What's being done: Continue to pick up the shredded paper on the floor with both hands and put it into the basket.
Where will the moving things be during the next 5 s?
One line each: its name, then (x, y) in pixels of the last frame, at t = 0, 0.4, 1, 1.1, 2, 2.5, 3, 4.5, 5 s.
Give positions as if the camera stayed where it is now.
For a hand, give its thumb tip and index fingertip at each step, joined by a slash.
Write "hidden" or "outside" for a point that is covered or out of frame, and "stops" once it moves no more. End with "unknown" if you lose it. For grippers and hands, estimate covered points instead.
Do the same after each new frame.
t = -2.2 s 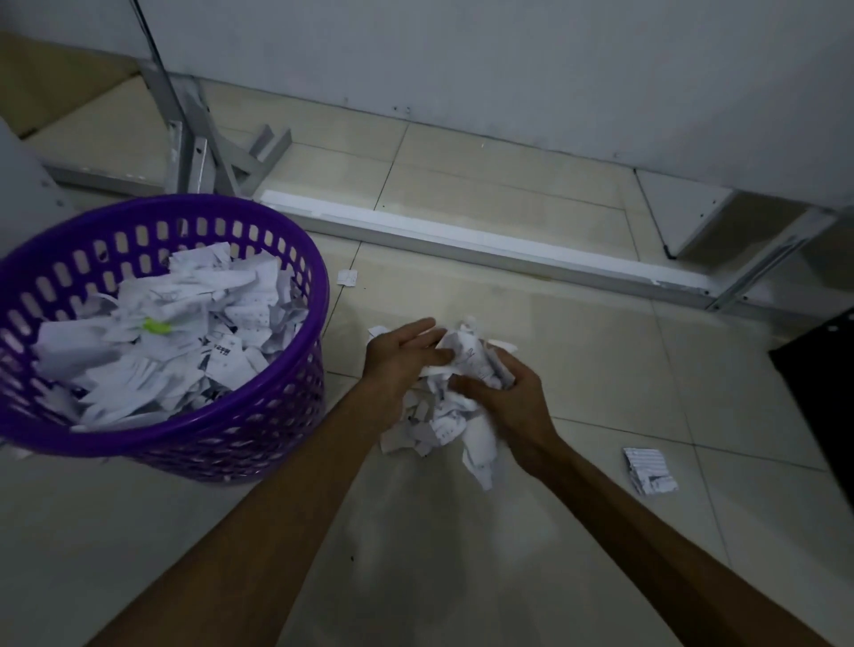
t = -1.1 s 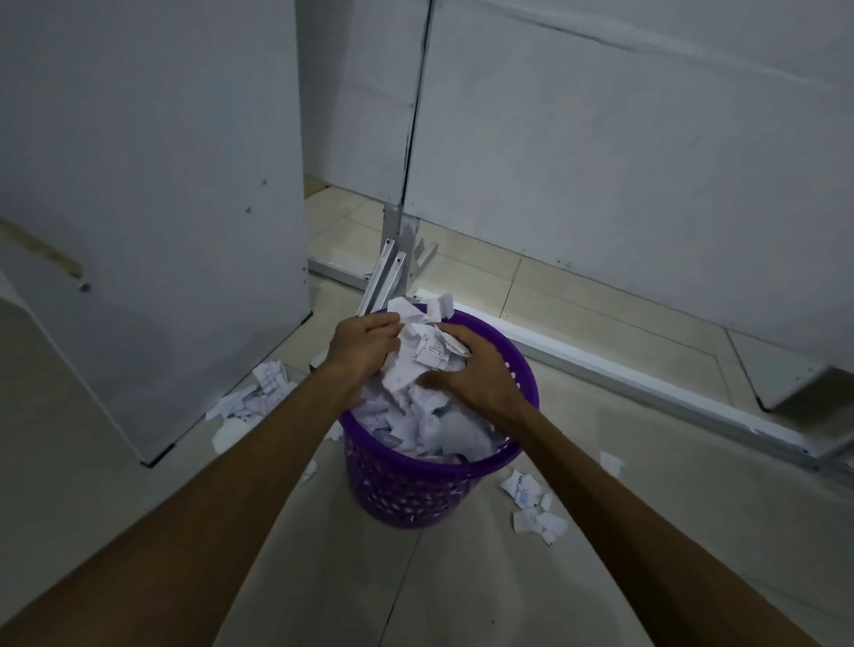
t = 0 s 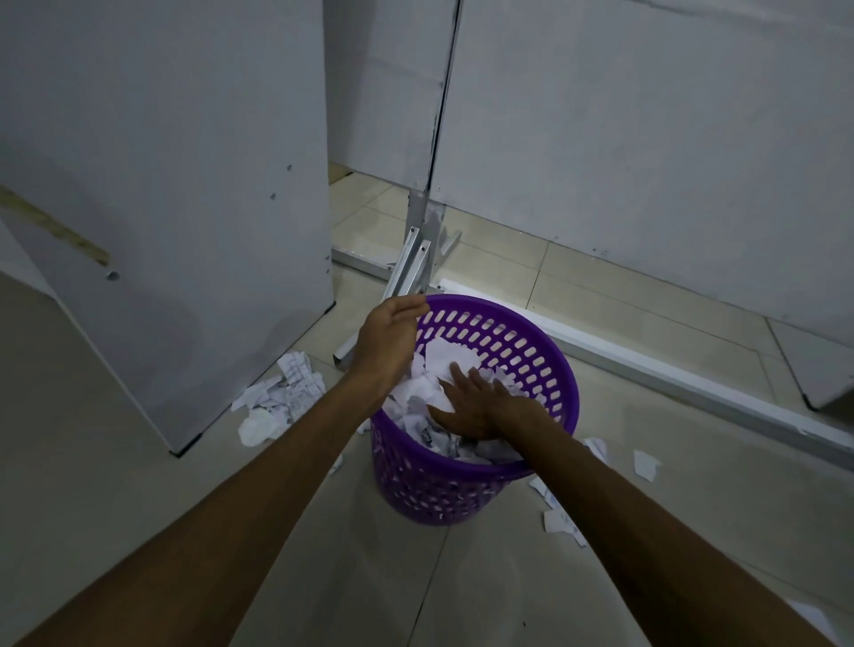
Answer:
handful of torn paper scraps: (560, 507) (560, 507) (560, 507) (560, 507) (560, 507) (565, 488) (562, 488) (549, 531) (652, 440)
left hand: (415, 308)/(423, 300) (425, 301)/(427, 292) (683, 322)/(683, 310) (729, 363)/(726, 357) (596, 446)/(570, 425) (546, 382)/(516, 370) (571, 410)/(560, 396) (544, 511)/(556, 486) (667, 454)/(669, 418)
right hand: (422, 409)/(438, 375) (432, 364)/(441, 347) (684, 363)/(642, 360) (721, 404)/(681, 397) (688, 561)/(719, 526) (631, 485)/(654, 455) (641, 479)/(658, 448) (568, 523)/(567, 511) (670, 434)/(659, 435)

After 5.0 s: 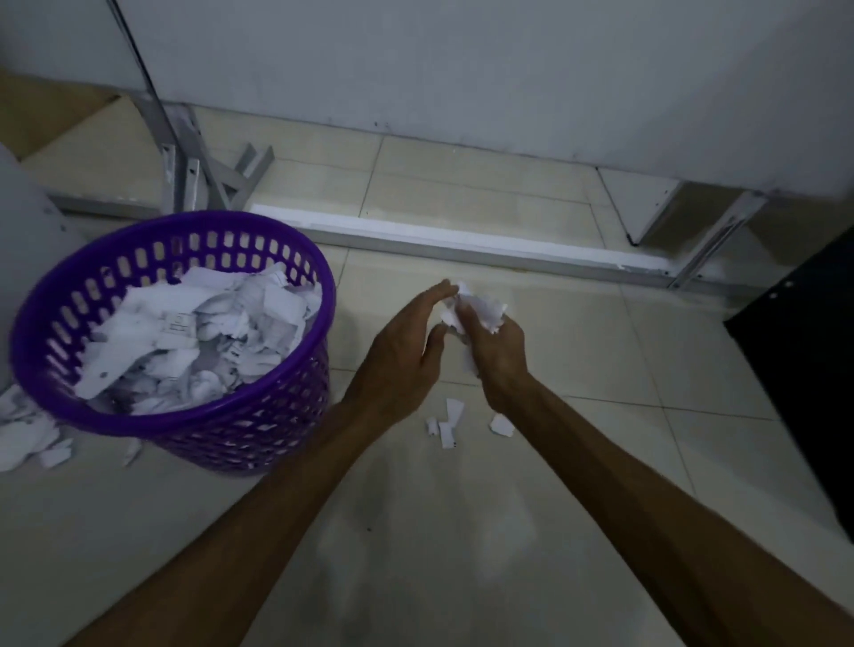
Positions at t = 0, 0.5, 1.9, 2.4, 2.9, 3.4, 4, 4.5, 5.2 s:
handful of torn paper scraps: (472, 315) (291, 171) hidden hidden hidden hidden hidden hidden hidden
few small paper scraps: (448, 424) (448, 424) (448, 424) (448, 424) (414, 388) (435, 400) (436, 406) (430, 406) hidden
left hand: (444, 326)/(445, 287) (116, 162)/(103, 120) (437, 319)/(454, 275) (417, 332)/(407, 305) (383, 401)/(393, 362) (421, 395)/(419, 377) (431, 397)/(421, 384) (425, 395)/(422, 389) (387, 213)/(394, 186)
right hand: (458, 304)/(459, 308) (236, 158)/(252, 166) (486, 352)/(502, 355) (435, 431)/(493, 389) (429, 402)/(441, 369) (441, 429)/(449, 376) (433, 418)/(432, 387) (434, 400)/(435, 401) (384, 274)/(385, 278)

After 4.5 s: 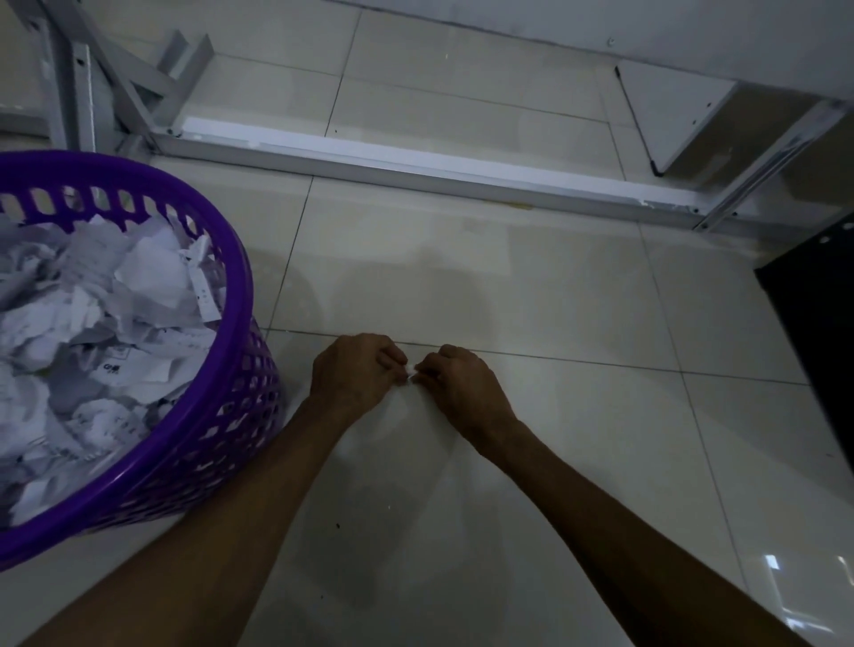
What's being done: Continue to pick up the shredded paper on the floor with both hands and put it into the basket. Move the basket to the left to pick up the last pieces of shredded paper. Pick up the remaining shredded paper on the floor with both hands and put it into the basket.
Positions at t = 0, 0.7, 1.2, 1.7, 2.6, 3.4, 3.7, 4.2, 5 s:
purple plastic basket: (100, 354) (100, 354) (100, 354) (107, 355) (422, 277) (441, 284) stops
left hand: (408, 366)/(403, 358) (334, 117)/(344, 69) outside outside (272, 133)/(284, 160) (169, 167)/(157, 155) outside outside (17, 375)/outside
right hand: (418, 371)/(420, 370) (341, 217)/(345, 221) outside/(22, 207) (135, 179)/(188, 252) (555, 152)/(543, 182) (381, 63)/(444, 67) outside/(73, 57) (122, 292)/(170, 243) (78, 352)/(90, 310)

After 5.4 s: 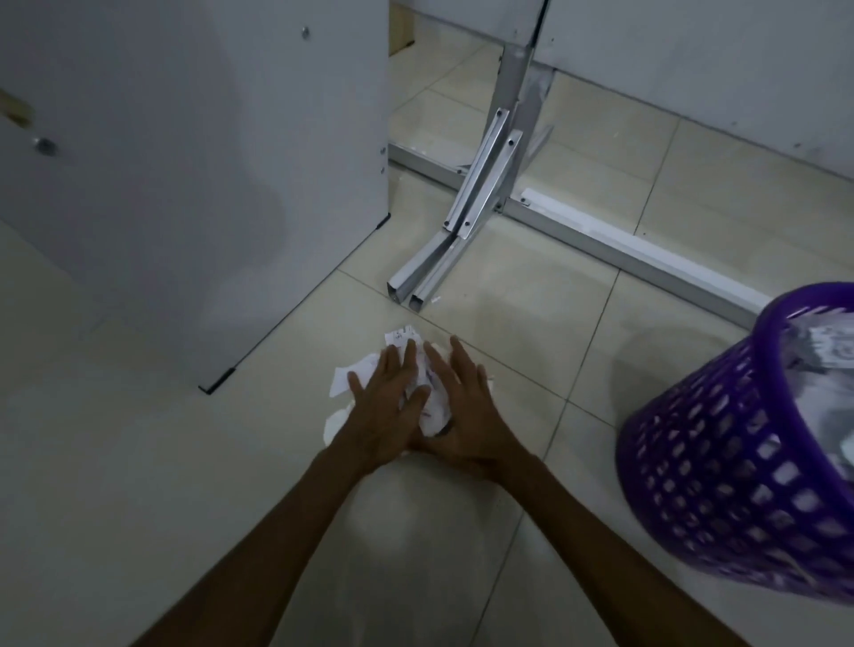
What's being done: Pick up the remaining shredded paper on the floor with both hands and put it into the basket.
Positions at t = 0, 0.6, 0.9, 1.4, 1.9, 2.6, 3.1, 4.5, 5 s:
pile of torn printed paper: (411, 380) (407, 381) (452, 344) (801, 248) outside outside outside hidden hidden
small bunch of white paper pieces: hidden hidden (477, 551) (477, 551) (477, 551) (477, 551) (477, 551) (393, 434) (381, 422)
left hand: (423, 381)/(408, 340) (379, 362)/(381, 340) (406, 342)/(397, 310) (570, 210)/(573, 201) outside/(793, 311) (810, 393)/(789, 332) (807, 395)/(766, 325) (370, 471)/(363, 389) (375, 449)/(371, 405)
right hand: (402, 426)/(426, 345) (429, 392)/(430, 373) (455, 352)/(457, 368) (664, 247)/(653, 260) outside (840, 377)/(820, 317) (717, 451)/(717, 382) (441, 453)/(435, 379) (406, 442)/(424, 361)

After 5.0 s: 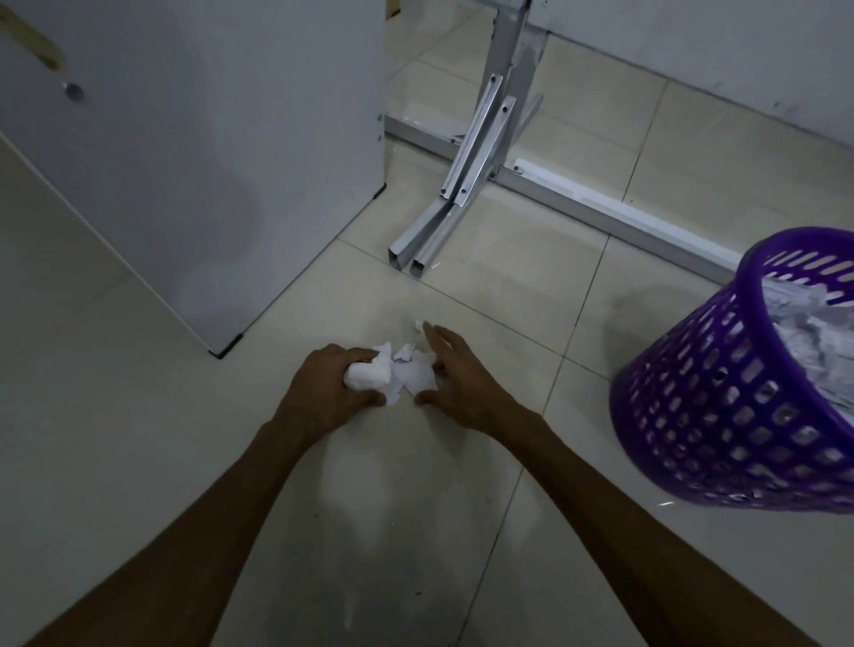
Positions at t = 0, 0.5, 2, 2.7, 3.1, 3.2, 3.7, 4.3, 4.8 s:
purple plastic basket: (767, 374) (767, 374) (767, 374) (767, 374) (767, 374) (767, 374) (764, 378) (600, 286) (651, 281)
small bunch of white paper pieces: (394, 374) (385, 374) (646, 313) outside outside outside hidden hidden hidden
left hand: (386, 402)/(379, 365) (368, 389)/(352, 344) (476, 277)/(471, 264) (820, 355)/(764, 327) (790, 355)/(759, 361) (800, 354)/(773, 371) (771, 363)/(750, 349) (525, 264)/(528, 240) (569, 230)/(542, 248)
right hand: (413, 398)/(428, 323) (403, 400)/(423, 319) (560, 267)/(560, 276) outside (728, 381)/(710, 349) (749, 355)/(719, 351) outside outside/(778, 259) (737, 427)/(732, 416)

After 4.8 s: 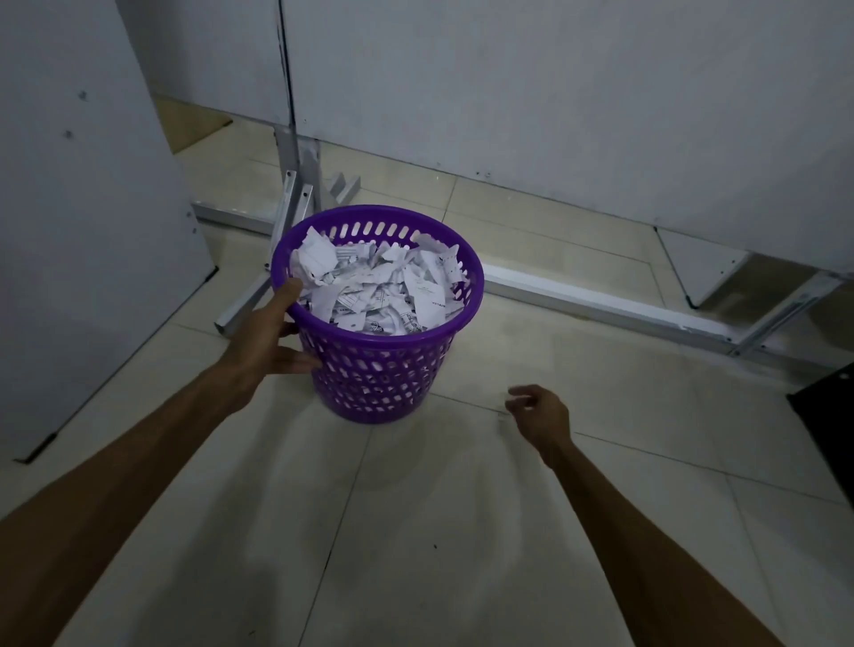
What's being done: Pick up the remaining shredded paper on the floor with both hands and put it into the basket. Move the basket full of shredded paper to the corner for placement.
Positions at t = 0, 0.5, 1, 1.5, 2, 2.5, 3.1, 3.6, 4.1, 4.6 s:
purple plastic basket: (378, 307) (378, 307) (378, 307) (378, 307) (381, 303) (415, 195) outside outside outside outside
left hand: (302, 282)/(309, 298) (297, 276)/(308, 288) (298, 275)/(311, 293) (300, 272)/(272, 269) (315, 269)/(297, 262) (337, 151)/(314, 163) outside outside outside outside
right hand: (509, 402)/(508, 396) (508, 419)/(495, 417) (535, 306)/(533, 304) (445, 239)/(456, 226) (444, 255)/(469, 254) (501, 145)/(529, 166) outside outside outside outside

